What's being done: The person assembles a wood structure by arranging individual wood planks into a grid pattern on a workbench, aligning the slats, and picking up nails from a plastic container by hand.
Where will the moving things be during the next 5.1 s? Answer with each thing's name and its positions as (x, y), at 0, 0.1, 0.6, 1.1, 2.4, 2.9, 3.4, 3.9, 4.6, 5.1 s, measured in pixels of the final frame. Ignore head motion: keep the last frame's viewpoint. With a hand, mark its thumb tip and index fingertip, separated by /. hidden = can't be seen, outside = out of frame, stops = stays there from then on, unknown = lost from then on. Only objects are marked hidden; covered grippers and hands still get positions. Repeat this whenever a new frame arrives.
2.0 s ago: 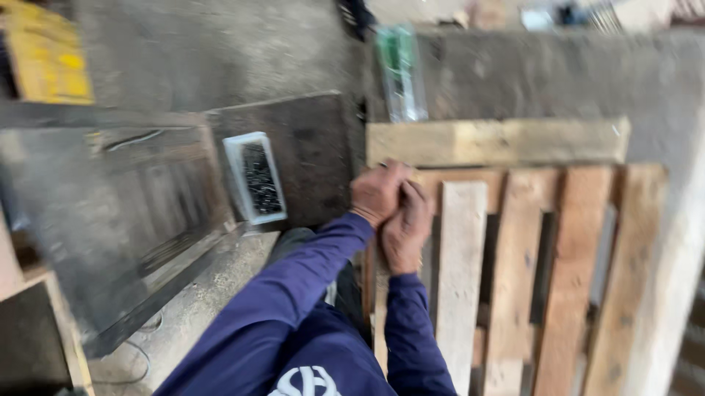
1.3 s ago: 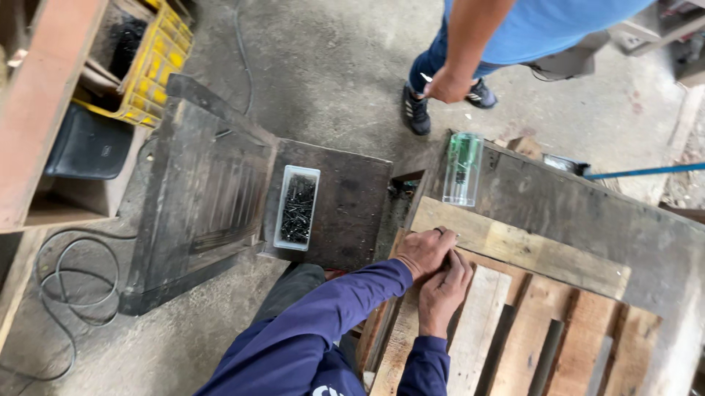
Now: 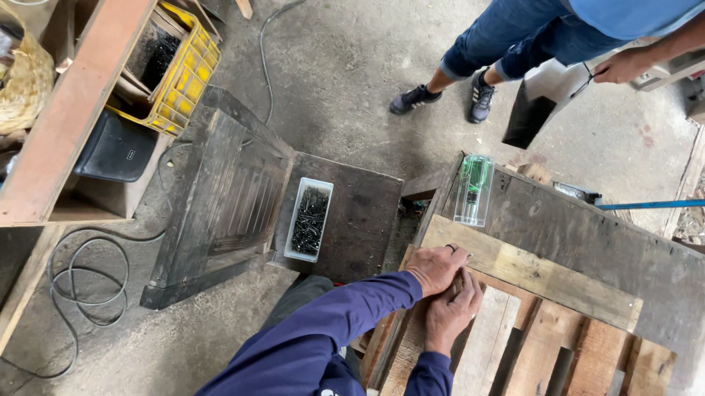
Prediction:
small bunch of nails: hidden hidden (470, 257) (467, 253) (420, 245) (418, 257) (417, 254) (458, 248) (457, 277) (444, 274)
yellowish wooden slat: (412, 350) (413, 347) (417, 333) (415, 327) (432, 348) (433, 341) (435, 339) (436, 346) (413, 338) (409, 335)
left hand: (462, 263)/(460, 256) (463, 264)/(461, 256) (464, 266)/(459, 260) (459, 261)/(454, 254) (426, 251)/(422, 250) (424, 261)/(419, 261) (424, 258)/(419, 258) (465, 253)/(459, 254) (456, 281)/(453, 277) (452, 279)/(449, 275)
right hand: (452, 285)/(464, 271) (449, 288)/(464, 275) (442, 296)/(468, 291) (441, 290)/(465, 285) (426, 300)/(452, 288) (415, 294)/(447, 279) (413, 290)/(446, 275) (407, 287)/(441, 280) (421, 307)/(447, 297) (428, 289)/(452, 281)

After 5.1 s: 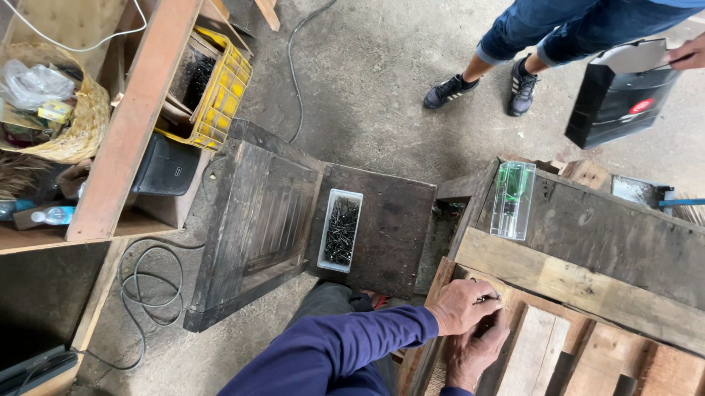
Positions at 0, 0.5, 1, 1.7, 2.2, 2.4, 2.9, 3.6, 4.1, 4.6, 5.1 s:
small bunch of nails: (488, 297) hidden hidden (493, 282) (498, 273) (514, 264) (529, 266) (539, 271) stops
yellowish wooden slat: (446, 361) (461, 366) (471, 365) (473, 373) (478, 371) (479, 370) (504, 366) (523, 373) (524, 378) stops
left hand: (498, 304)/(494, 298) (499, 300)/(497, 295) (495, 289)/(497, 283) (490, 287)/(495, 280) (504, 278)/(501, 274) (522, 269)/(514, 266) (533, 269)/(530, 264) (544, 272)/(542, 268) stops
right hand: (470, 312)/(498, 305) (476, 308)/(504, 300) (487, 303)/(505, 287) (486, 301)/(504, 284) (482, 298)/(504, 287) (486, 299)/(509, 289) (493, 298)/(520, 286) (501, 301)/(528, 288) stops

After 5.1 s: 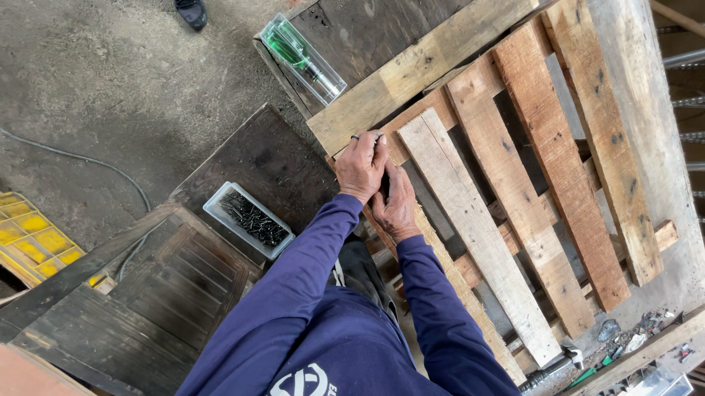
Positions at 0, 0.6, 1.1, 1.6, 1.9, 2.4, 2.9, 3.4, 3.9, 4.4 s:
small bunch of nails: (379, 139) (380, 135) (379, 130) (371, 128) (368, 127) (367, 129) (364, 132) (363, 134) (358, 140) (363, 135)
yellowish wooden slat: (430, 242) (429, 240) (426, 228) (421, 229) (415, 232) (412, 226) (402, 229) (402, 236) (399, 248) (421, 246)
left hand: (383, 139)/(379, 136) (383, 135)/(381, 132) (383, 130)/(379, 128) (375, 134)/(369, 116) (372, 136)/(358, 106) (376, 127)/(366, 112) (368, 133)/(362, 130) (367, 137)/(361, 134) (362, 142)/(356, 138) (367, 136)/(363, 130)
right hand: (376, 187)/(384, 160) (379, 186)/(384, 157) (378, 181)/(384, 153) (378, 180)/(383, 153) (375, 180)/(380, 156) (375, 178)/(380, 152) (379, 166)/(375, 152) (377, 165)/(371, 153) (374, 178)/(368, 161) (370, 207)/(374, 191)

